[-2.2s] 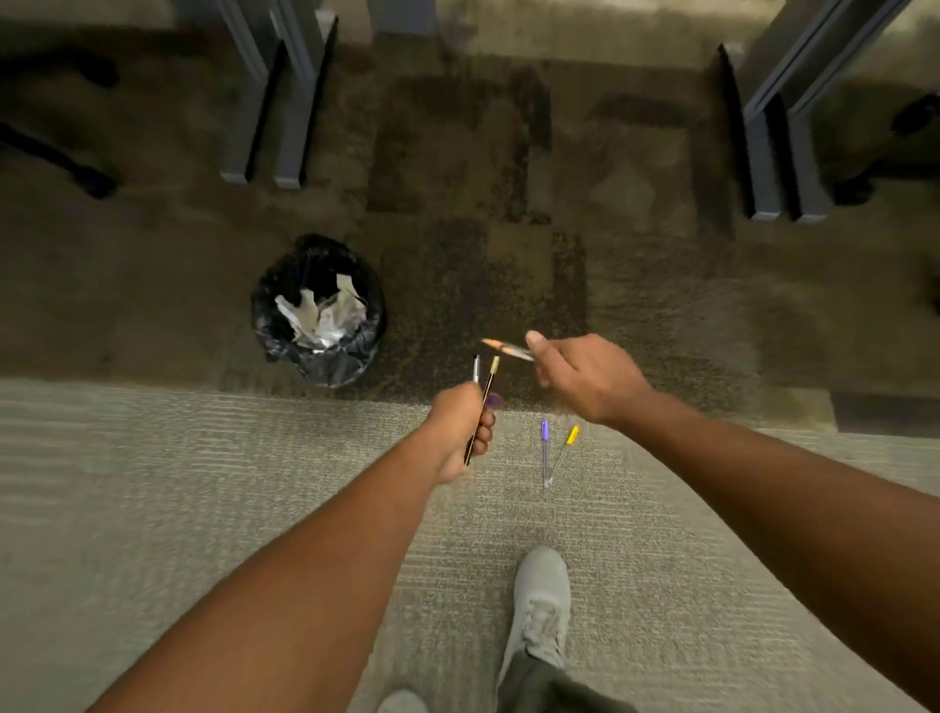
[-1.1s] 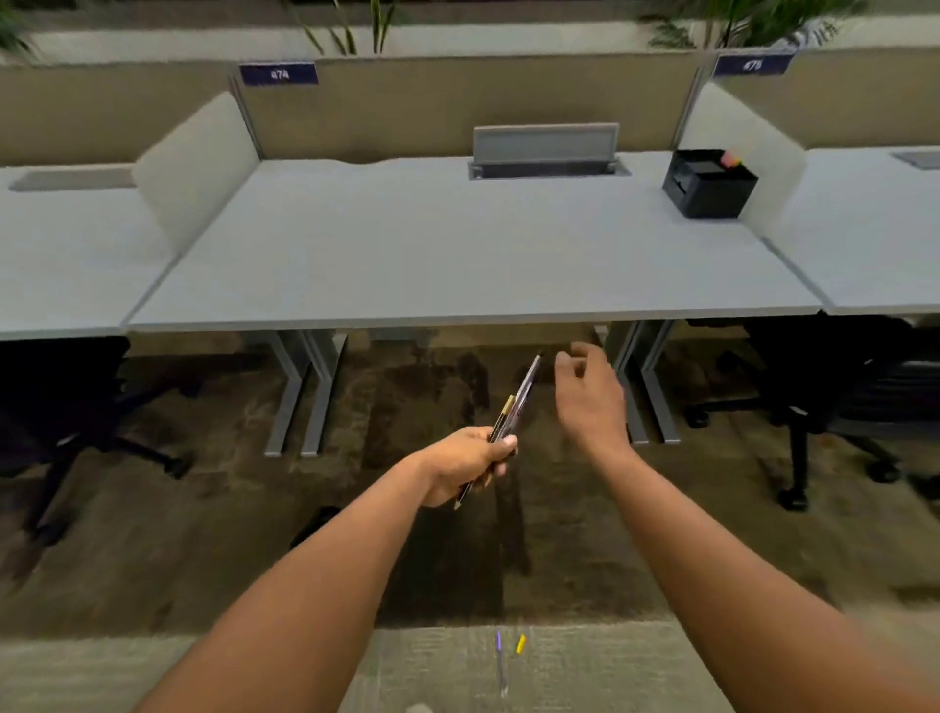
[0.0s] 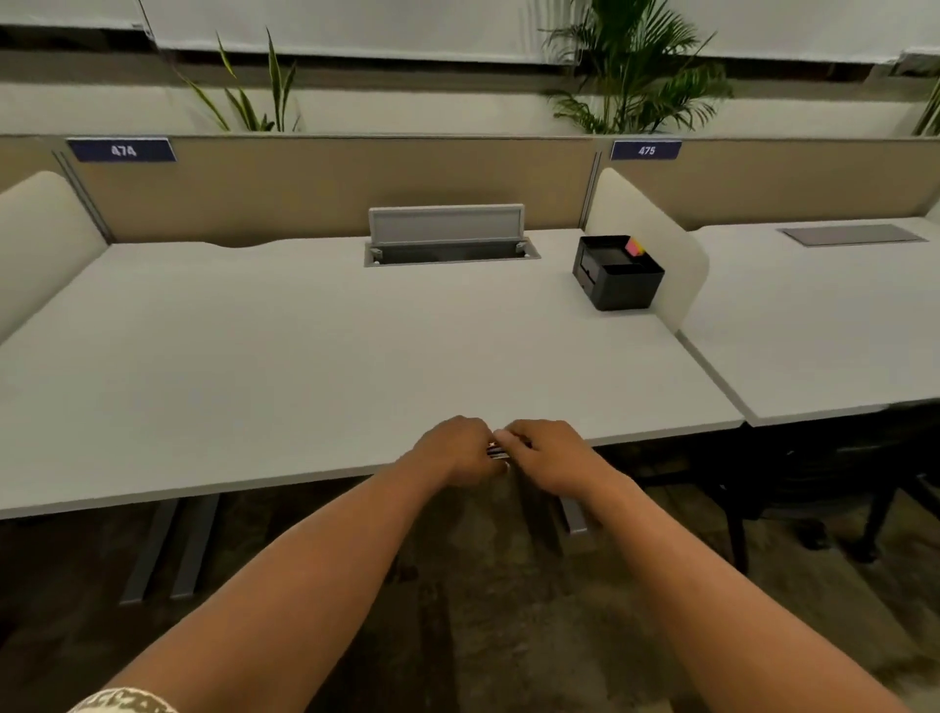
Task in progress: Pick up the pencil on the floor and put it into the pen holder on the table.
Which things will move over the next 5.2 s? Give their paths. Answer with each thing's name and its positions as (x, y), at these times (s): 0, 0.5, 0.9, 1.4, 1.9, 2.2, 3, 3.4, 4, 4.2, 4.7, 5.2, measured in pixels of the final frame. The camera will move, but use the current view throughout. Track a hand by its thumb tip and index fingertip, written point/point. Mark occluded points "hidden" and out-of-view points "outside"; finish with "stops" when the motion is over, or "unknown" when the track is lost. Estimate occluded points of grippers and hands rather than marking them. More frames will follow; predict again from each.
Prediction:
bunch of pencils: (496, 450) (571, 321) (564, 277) (572, 240) (595, 222) (614, 195) (616, 213) (616, 217) (616, 227) (616, 230) (617, 238) (617, 238)
left hand: (506, 458)/(489, 453) (524, 313)/(504, 280) (569, 259)/(572, 278) (570, 254)/(566, 260) (595, 233)/(587, 233) (598, 216)/(588, 196) (560, 231)/(552, 209) (556, 234)/(548, 215) (558, 222)/(553, 201) (561, 220)/(556, 199) (543, 229)/(535, 202) (516, 291)/(503, 263)
right hand: (500, 429)/(503, 446) (597, 331)/(577, 351) (580, 288)/(558, 303) (579, 220)/(579, 239) (597, 209)/(591, 223) (629, 176)/(626, 192) (626, 199)/(631, 213) (623, 208)/(630, 216) (616, 213)/(624, 218) (609, 211)/(613, 210) (580, 225)/(584, 214) (561, 276)/(563, 262)

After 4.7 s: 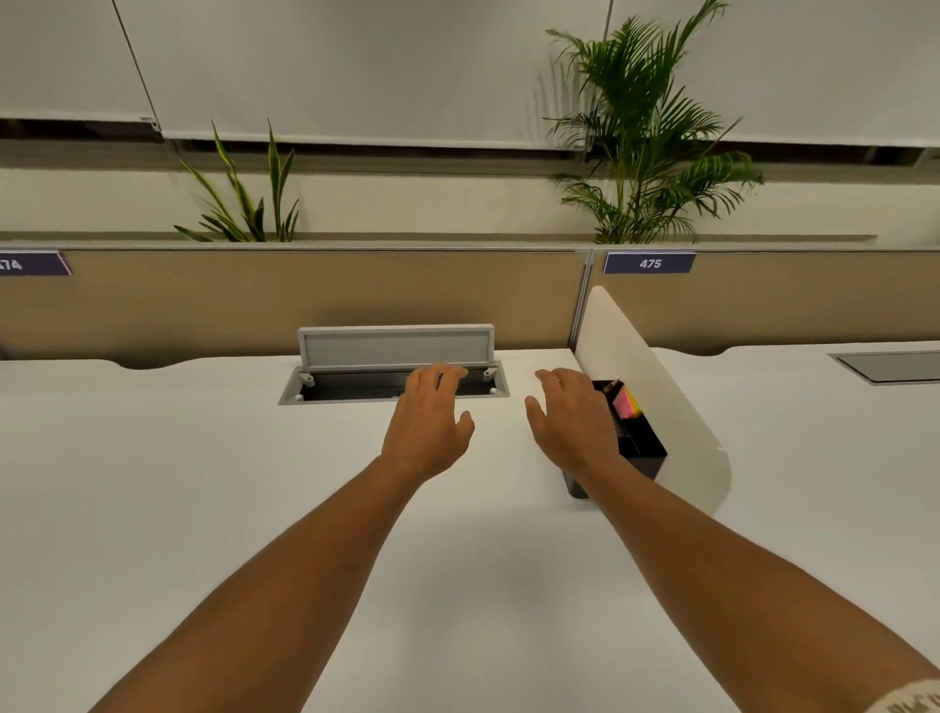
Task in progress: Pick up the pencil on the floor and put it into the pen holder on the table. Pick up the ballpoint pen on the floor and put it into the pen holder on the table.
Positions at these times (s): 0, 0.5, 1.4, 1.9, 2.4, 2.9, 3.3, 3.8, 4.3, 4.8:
left hand: (469, 410)/(460, 368) (399, 539)/(384, 485) outside outside outside outside outside outside outside outside
right hand: (530, 399)/(540, 378) (470, 525)/(483, 484) outside outside outside outside outside outside outside outside

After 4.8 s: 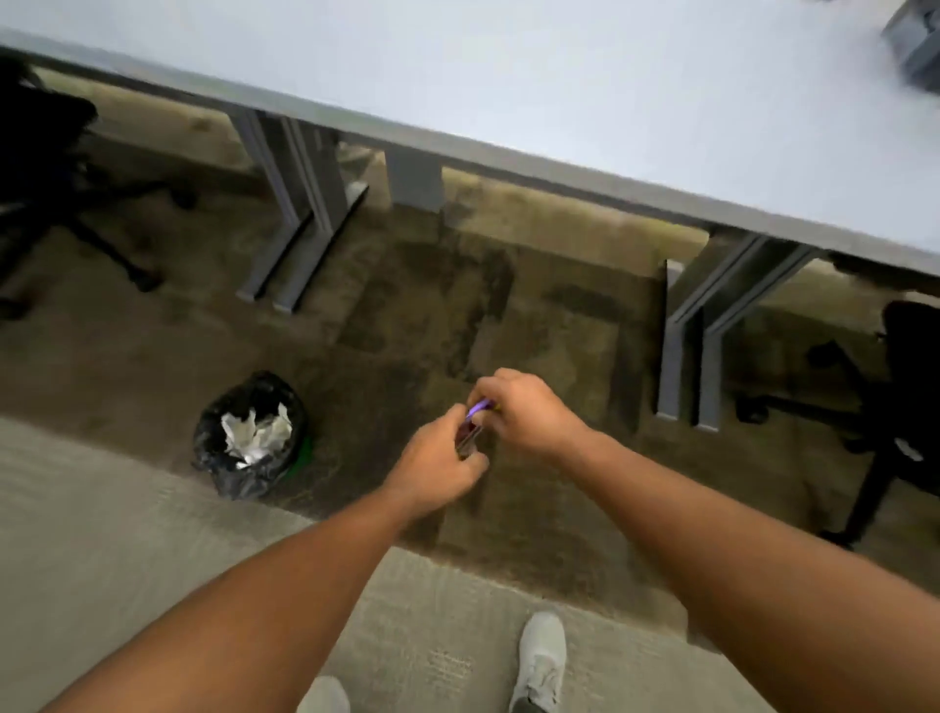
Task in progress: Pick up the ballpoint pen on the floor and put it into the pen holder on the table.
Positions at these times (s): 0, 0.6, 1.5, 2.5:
purple and yellow ballpoint pens: (473, 422) (729, 71) outside outside
left hand: (483, 454)/(481, 430) (691, 126)/(680, 154) outside outside
right hand: (483, 413)/(474, 407) (739, 17)/(705, 28) outside outside

